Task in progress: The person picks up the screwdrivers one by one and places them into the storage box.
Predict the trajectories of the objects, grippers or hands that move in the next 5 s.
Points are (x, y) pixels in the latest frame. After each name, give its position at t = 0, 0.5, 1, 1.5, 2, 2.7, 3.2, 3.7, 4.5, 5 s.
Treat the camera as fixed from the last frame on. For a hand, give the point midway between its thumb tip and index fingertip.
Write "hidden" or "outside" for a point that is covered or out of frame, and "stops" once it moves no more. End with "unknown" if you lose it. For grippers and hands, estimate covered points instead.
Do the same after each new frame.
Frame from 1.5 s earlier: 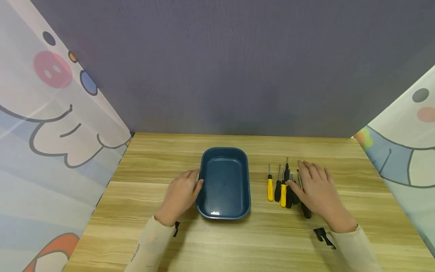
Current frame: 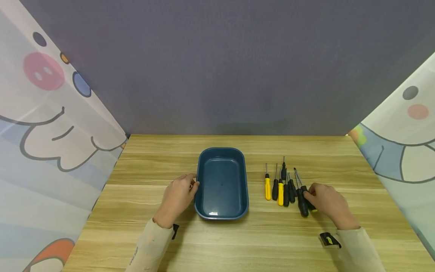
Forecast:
black screwdriver with yellow spots: (304, 190) (306, 187) (285, 176) (247, 168) (218, 174) (211, 187) stops
right hand: (311, 200) (313, 199) (291, 185) (251, 176) (220, 182) (208, 188) (211, 184) (232, 183) (290, 191) (303, 200)

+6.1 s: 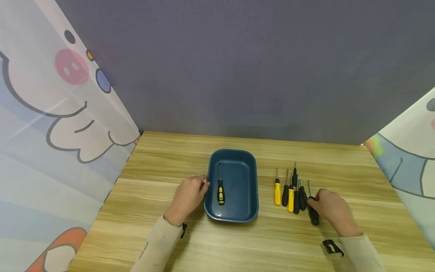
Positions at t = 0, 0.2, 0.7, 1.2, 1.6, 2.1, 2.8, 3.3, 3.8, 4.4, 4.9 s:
large black screwdriver: (312, 206) (312, 207) (299, 189) (258, 176) (233, 174) (227, 189) (227, 192) stops
right hand: (317, 210) (317, 211) (302, 193) (262, 175) (236, 176) (225, 185) (236, 182) (255, 178) (280, 189) stops

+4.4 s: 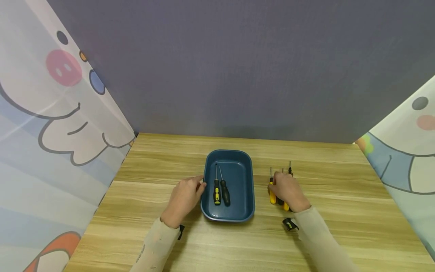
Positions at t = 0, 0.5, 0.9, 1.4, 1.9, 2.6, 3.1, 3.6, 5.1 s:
yellow-handled screwdriver: (272, 189) (270, 187) (264, 179) (238, 175) (220, 184) (210, 189) stops
right hand: (275, 190) (274, 188) (268, 180) (239, 176) (216, 187) (213, 187) (223, 183) (259, 182) (303, 196)

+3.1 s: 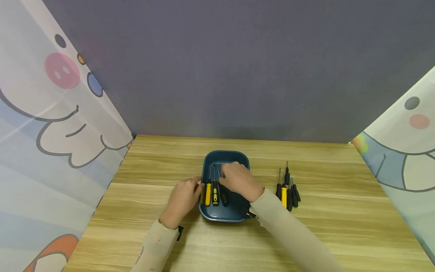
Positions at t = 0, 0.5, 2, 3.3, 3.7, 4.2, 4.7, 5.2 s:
small thin black screwdriver: (296, 191) hidden (296, 191) (260, 174) (237, 171) (227, 180) (228, 189) (229, 190)
right hand: (222, 183) (257, 182) (300, 195) (264, 179) (239, 177) (224, 187) (225, 189) (241, 181)

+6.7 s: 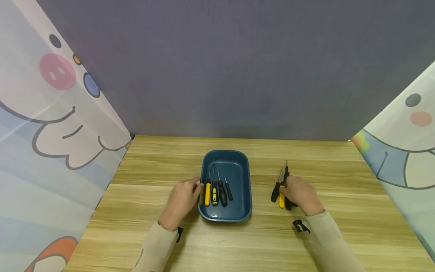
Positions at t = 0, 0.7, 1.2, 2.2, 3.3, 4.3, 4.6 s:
yellow-handled screwdriver: (282, 193) (281, 191) (278, 185) (235, 175) (225, 186) stops
right hand: (287, 197) (285, 196) (282, 191) (238, 180) (224, 187) (274, 184) (281, 190)

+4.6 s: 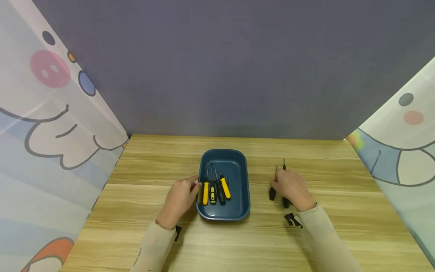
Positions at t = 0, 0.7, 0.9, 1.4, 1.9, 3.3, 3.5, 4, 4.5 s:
medium black screwdriver: (274, 187) (274, 186) (274, 186) (274, 185) (266, 178) (237, 186) (237, 185) stops
right hand: (278, 188) (278, 191) (278, 191) (277, 191) (270, 184) (227, 184) (228, 183) (236, 179) (262, 175)

